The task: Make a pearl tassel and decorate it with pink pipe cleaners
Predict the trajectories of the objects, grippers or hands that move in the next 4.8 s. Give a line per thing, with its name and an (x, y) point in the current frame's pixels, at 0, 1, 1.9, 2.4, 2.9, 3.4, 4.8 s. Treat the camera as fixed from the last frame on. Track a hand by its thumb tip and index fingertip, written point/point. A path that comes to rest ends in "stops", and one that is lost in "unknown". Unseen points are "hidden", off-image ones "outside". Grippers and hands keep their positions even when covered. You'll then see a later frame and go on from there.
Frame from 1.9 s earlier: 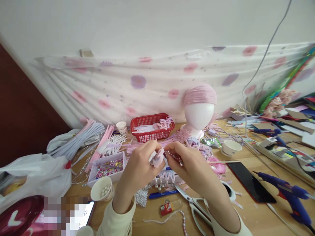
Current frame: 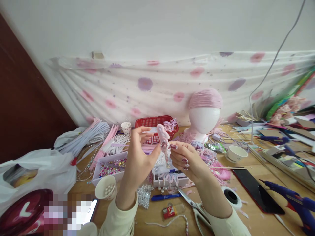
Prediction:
pink pipe cleaner ornament with pearls: (163, 137) (167, 135) (165, 135) (164, 134) (163, 135) (161, 138) (175, 190)
left hand: (157, 143)/(151, 130) (161, 145)/(168, 146) (152, 145)/(151, 151) (172, 147)/(171, 155) (167, 143)/(166, 154) (150, 135)/(142, 142) (164, 191)/(166, 198)
right hand: (169, 145)/(172, 152) (170, 148)/(170, 148) (172, 146)/(171, 146) (171, 145)/(171, 146) (172, 142)/(170, 145) (169, 146)/(167, 153) (176, 209)/(176, 228)

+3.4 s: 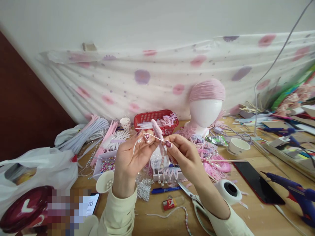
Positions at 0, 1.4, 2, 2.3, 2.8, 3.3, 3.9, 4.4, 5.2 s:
pink pipe cleaner ornament with pearls: (158, 133) (173, 185) (176, 205) (171, 198) (163, 209) (154, 213) (152, 210) (153, 212) (159, 218)
pale green scissors: (195, 202) (195, 202) (195, 202) (195, 202) (195, 202) outside outside (199, 227) (199, 215)
left hand: (146, 131)/(137, 138) (161, 187)/(163, 195) (153, 202)/(153, 217) (149, 194)/(149, 206) (143, 200)/(144, 205) (138, 227)/(139, 234) (134, 230)/outside (132, 219)/(131, 217) (152, 209)/(157, 206)
right hand: (166, 141)/(164, 148) (173, 204)/(173, 222) (181, 221)/(183, 235) (183, 208)/(179, 213) (200, 207)/(198, 207) outside outside outside/(196, 216) (203, 218)/(195, 209)

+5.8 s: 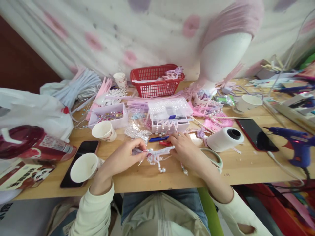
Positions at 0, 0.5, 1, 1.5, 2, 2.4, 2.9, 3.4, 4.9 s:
pink pipe cleaner ornament with pearls: (155, 153) (151, 130) (157, 136) (157, 137) (158, 137) (159, 138) (160, 139) (154, 138) (157, 141)
red lighter: (166, 142) (189, 161) (179, 158) (177, 160) (178, 161) (186, 160) (179, 158) (178, 152) (177, 157)
left hand: (148, 152)/(145, 153) (160, 142)/(155, 143) (164, 142)/(159, 141) (165, 143)/(160, 141) (166, 142)/(162, 140) (165, 146)/(163, 143) (164, 144)/(164, 142) (158, 144)/(158, 148) (164, 146)/(163, 146)
right hand: (172, 145)/(169, 146) (191, 148)/(189, 169) (177, 145)/(177, 164) (175, 145)/(176, 165) (176, 145)/(177, 167) (191, 144)/(184, 172) (180, 146)/(175, 163) (170, 151)/(170, 151) (177, 159)/(172, 166)

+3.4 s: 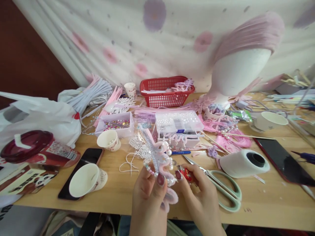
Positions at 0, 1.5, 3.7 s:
red lighter: (186, 174) (186, 183) hidden
long wooden stick: (249, 136) (249, 136) (267, 196)
left hand: (165, 170)/(163, 171) (171, 170)/(169, 166) (162, 160)/(168, 167)
right hand: (177, 171)/(177, 170) (185, 186)/(179, 194) (293, 193)/(243, 182)

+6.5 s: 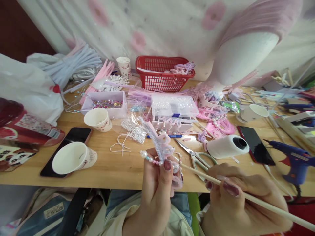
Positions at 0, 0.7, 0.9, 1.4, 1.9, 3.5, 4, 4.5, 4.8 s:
pink pipe cleaner ornament with pearls: (162, 146) (164, 143) (163, 141) (163, 146) (164, 143) (160, 146) (162, 147) (185, 153) (158, 126)
long wooden stick: (244, 195) (247, 181) (244, 180) (246, 178) (244, 173) (211, 188) (209, 184) (217, 182) (217, 177)
left hand: (174, 154)/(169, 156) (171, 145)/(167, 154) (175, 145)/(166, 152) (182, 151)/(168, 155) (179, 147)/(166, 154) (174, 149)/(175, 168) (174, 153)/(173, 173) (165, 157)/(167, 161) (156, 140)/(152, 147)
right hand: (223, 175)/(224, 184) (215, 166)/(215, 174) (212, 168)/(210, 173) (210, 166)/(209, 169) (218, 162)/(213, 168) (201, 190)/(179, 177) (185, 168)/(182, 161) (198, 155)/(189, 156) (196, 152)/(189, 155)

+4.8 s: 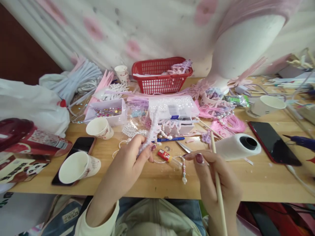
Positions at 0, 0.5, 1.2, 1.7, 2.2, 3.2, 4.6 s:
pink pipe cleaner ornament with pearls: (154, 131) (158, 141) (157, 143) (159, 142) (129, 141) (167, 150) (164, 121)
long wooden stick: (219, 184) (191, 193) (185, 195) (203, 185) (195, 154) (190, 143) (190, 143)
pearl tassel on white string: (184, 170) (184, 170) (184, 170) (184, 170) (184, 170) (183, 173) (192, 171)
left hand: (152, 145)/(149, 153) (159, 144)/(157, 160) (159, 147)/(153, 163) (153, 147)/(153, 157) (120, 146)/(129, 150) (167, 162)/(168, 159) (166, 133)/(159, 141)
right hand: (195, 156)/(188, 159) (165, 167)/(161, 157) (164, 169)/(159, 169) (184, 159)/(178, 157) (193, 137)/(197, 140) (185, 158)/(180, 162) (189, 157)/(183, 159)

